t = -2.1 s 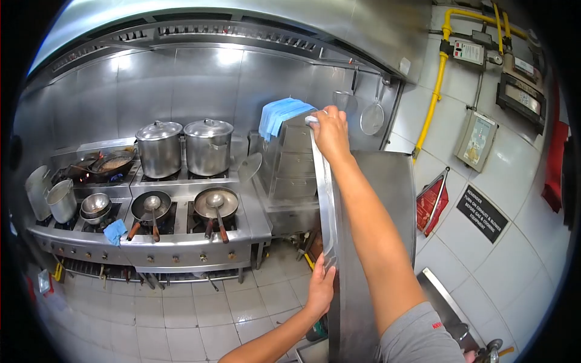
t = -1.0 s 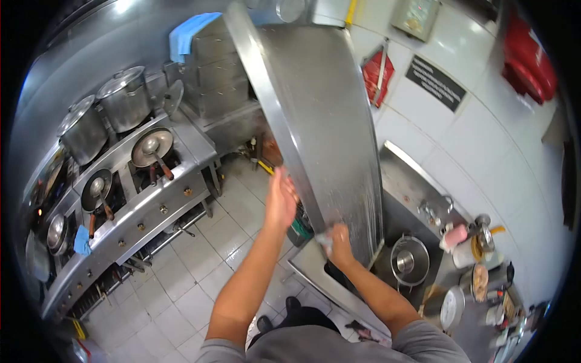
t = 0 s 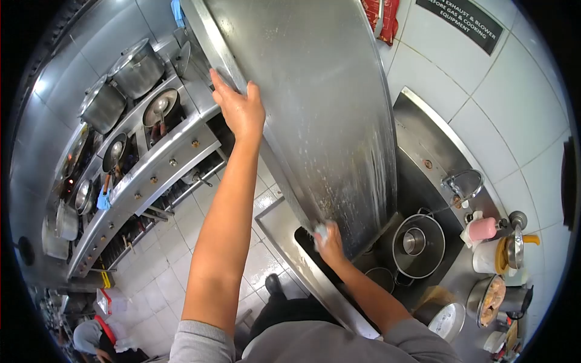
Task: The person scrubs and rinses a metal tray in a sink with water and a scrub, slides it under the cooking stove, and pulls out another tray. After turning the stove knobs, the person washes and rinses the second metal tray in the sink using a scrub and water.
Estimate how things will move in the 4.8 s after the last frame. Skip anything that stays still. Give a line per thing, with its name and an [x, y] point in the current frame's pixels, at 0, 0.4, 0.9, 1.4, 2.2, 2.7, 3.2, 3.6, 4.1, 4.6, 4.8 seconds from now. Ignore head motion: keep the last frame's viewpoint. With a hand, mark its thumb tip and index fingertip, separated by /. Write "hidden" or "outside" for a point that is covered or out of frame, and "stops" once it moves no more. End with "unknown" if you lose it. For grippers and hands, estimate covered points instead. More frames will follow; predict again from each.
large rectangular metal tray: [313, 104] [315, 109] [317, 109] [322, 129] [321, 117] [316, 107] [324, 101] [317, 93] [322, 88] [314, 82] [311, 82]
pale blue and green scrub pad: [320, 232] [311, 211] [324, 234] [332, 256] [320, 241] [350, 212] [376, 157] [380, 147] [319, 133] [315, 124] [339, 69]
left hand: [252, 80]/[209, 68] [252, 83]/[211, 72] [253, 82]/[213, 71] [257, 84]/[217, 73] [256, 84]/[218, 72] [256, 85]/[221, 70] [255, 84]/[221, 71] [257, 86]/[224, 70] [256, 86]/[223, 69] [254, 87]/[218, 68] [255, 90]/[220, 73]
right hand: [315, 231]/[323, 223] [304, 210]/[313, 204] [316, 223]/[322, 221] [324, 259]/[334, 245] [334, 220]/[325, 220] [345, 209]/[349, 196] [374, 159]/[379, 152] [373, 150]/[382, 142] [325, 139]/[325, 123] [320, 129]/[316, 114] [336, 77]/[341, 63]

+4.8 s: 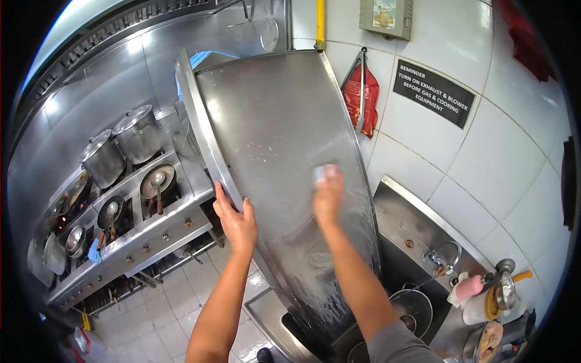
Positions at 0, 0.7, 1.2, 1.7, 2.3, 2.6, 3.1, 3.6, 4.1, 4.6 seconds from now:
large rectangular metal tray: [295, 191] [258, 175] [257, 156] [260, 145] [276, 155] [283, 165] [270, 156] [279, 161] [291, 165] [305, 186]
pale blue and green scrub pad: [321, 173] [215, 97] [281, 88] [296, 60] [338, 131] [365, 280] [317, 97] [269, 83] [342, 136] [348, 223]
left hand: [246, 200]/[216, 182] [239, 205]/[217, 186] [246, 216]/[223, 192] [219, 150]/[188, 127] [227, 62]/[228, 49] [229, 64]/[234, 43] [229, 74]/[230, 47] [229, 69]/[231, 46] [226, 66]/[233, 48] [226, 65]/[233, 48]
right hand: [319, 181]/[323, 167] [221, 105]/[217, 90] [276, 92]/[277, 85] [294, 60]/[300, 56] [340, 131]/[346, 128] [364, 277]/[367, 281] [309, 98]/[311, 97] [275, 86]/[276, 87] [347, 145]/[348, 136] [339, 233]/[346, 228]

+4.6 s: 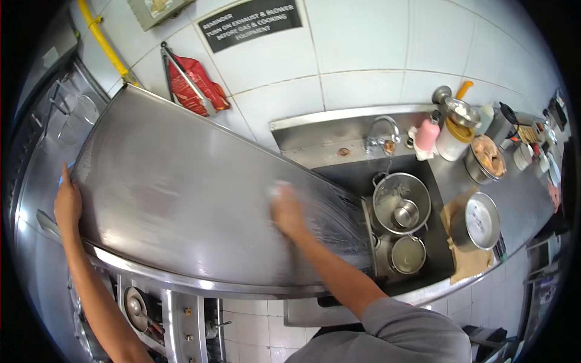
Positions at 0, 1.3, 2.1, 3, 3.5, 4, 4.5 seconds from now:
large rectangular metal tray: [213, 204] [253, 200] [233, 212] [184, 229] [132, 264] [138, 247] [125, 265]
pale blue and green scrub pad: [278, 190] [352, 197] [374, 268] [307, 287] [46, 241] [196, 261] [53, 252]
left hand: [71, 180]/[64, 161] [73, 173]/[64, 160] [70, 173]/[64, 166] [66, 171]/[58, 155] [23, 227]/[22, 215] [35, 193]/[33, 185] unknown
right hand: [279, 205]/[281, 195] [353, 198]/[355, 195] [375, 270]/[373, 266] [305, 295]/[302, 279] [54, 248]/[41, 235] [196, 264]/[183, 251] [61, 264]/[49, 248]

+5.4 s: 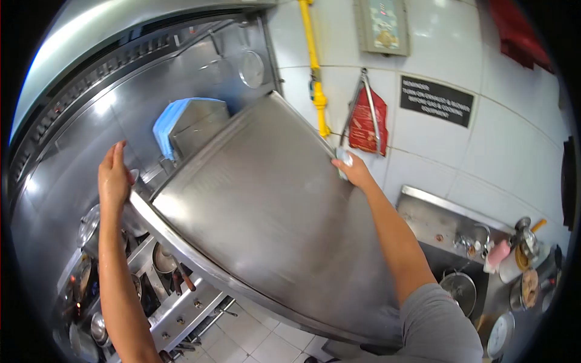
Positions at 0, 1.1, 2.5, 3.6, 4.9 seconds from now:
large rectangular metal tray: [290, 231] [321, 238] [321, 254] [353, 251] [346, 255]
pale blue and green scrub pad: [344, 160] [407, 219] [397, 326] [346, 307] [460, 298]
left hand: [121, 142]/[125, 141] [156, 86]/[152, 68] [101, 85]/[85, 92] [254, 94]/[259, 77] [330, 268]/[326, 254]
right hand: [333, 160]/[341, 155] [406, 222]/[408, 214] [396, 328]/[399, 327] [352, 314]/[350, 309] [461, 302]/[469, 296]

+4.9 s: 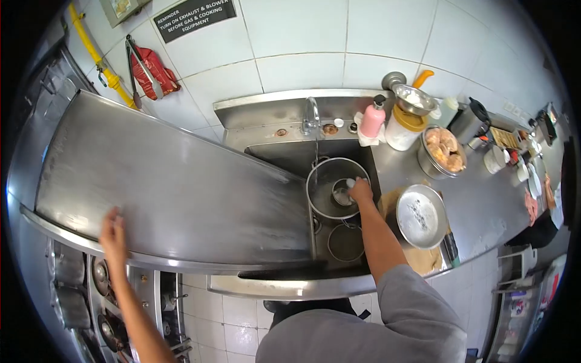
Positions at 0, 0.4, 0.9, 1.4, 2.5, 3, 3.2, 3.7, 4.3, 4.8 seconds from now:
large rectangular metal tray: [182, 200] [182, 200] [182, 200] [182, 200] [182, 200] [182, 200] [182, 200] [158, 204] [152, 190] [154, 183]
pale blue and green scrub pad: [350, 184] [344, 185] [331, 199] [330, 187] [354, 205] [420, 217] stops
small steel bowl: [343, 192] [336, 192] [329, 205] [304, 201] [251, 182] [316, 224] [309, 221] [334, 193] [314, 198] [115, 163]
left hand: [118, 217]/[115, 207] [286, 230]/[284, 223] [313, 235]/[312, 229] [304, 207]/[306, 202] [256, 193]/[256, 190] [308, 228]/[313, 224] [297, 222]/[300, 222] [264, 260]/[260, 250] [261, 256]/[257, 247] [195, 233]/[187, 224]
right hand: [349, 189]/[357, 179] [348, 184]/[351, 180] [333, 194]/[334, 190] [318, 200]/[318, 187] [343, 206]/[356, 192] [340, 263]/[335, 234] [316, 241]/[325, 230] [334, 199]/[335, 197] [319, 214]/[327, 205] [101, 169]/[113, 145]

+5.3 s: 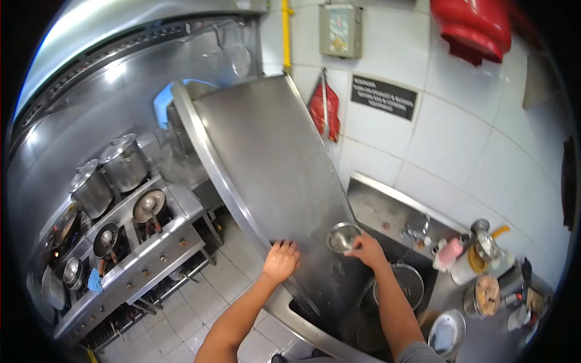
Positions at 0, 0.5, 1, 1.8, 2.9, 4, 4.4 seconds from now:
large rectangular metal tray: [277, 195] [284, 202] [282, 200] [290, 197] stops
small steel bowl: [343, 238] [394, 297] [387, 287] [245, 138] [208, 99] [325, 308] [338, 307]
left hand: [298, 260]/[297, 251] [308, 277]/[307, 269] [308, 276]/[306, 269] [271, 313]/[272, 303] outside outside [312, 343]/[314, 333]
right hand: [347, 253]/[357, 245] [392, 298]/[398, 294] [383, 297]/[390, 294] [241, 133]/[258, 121] [197, 99]/[215, 80] [328, 316]/[330, 302] [331, 311]/[334, 295]

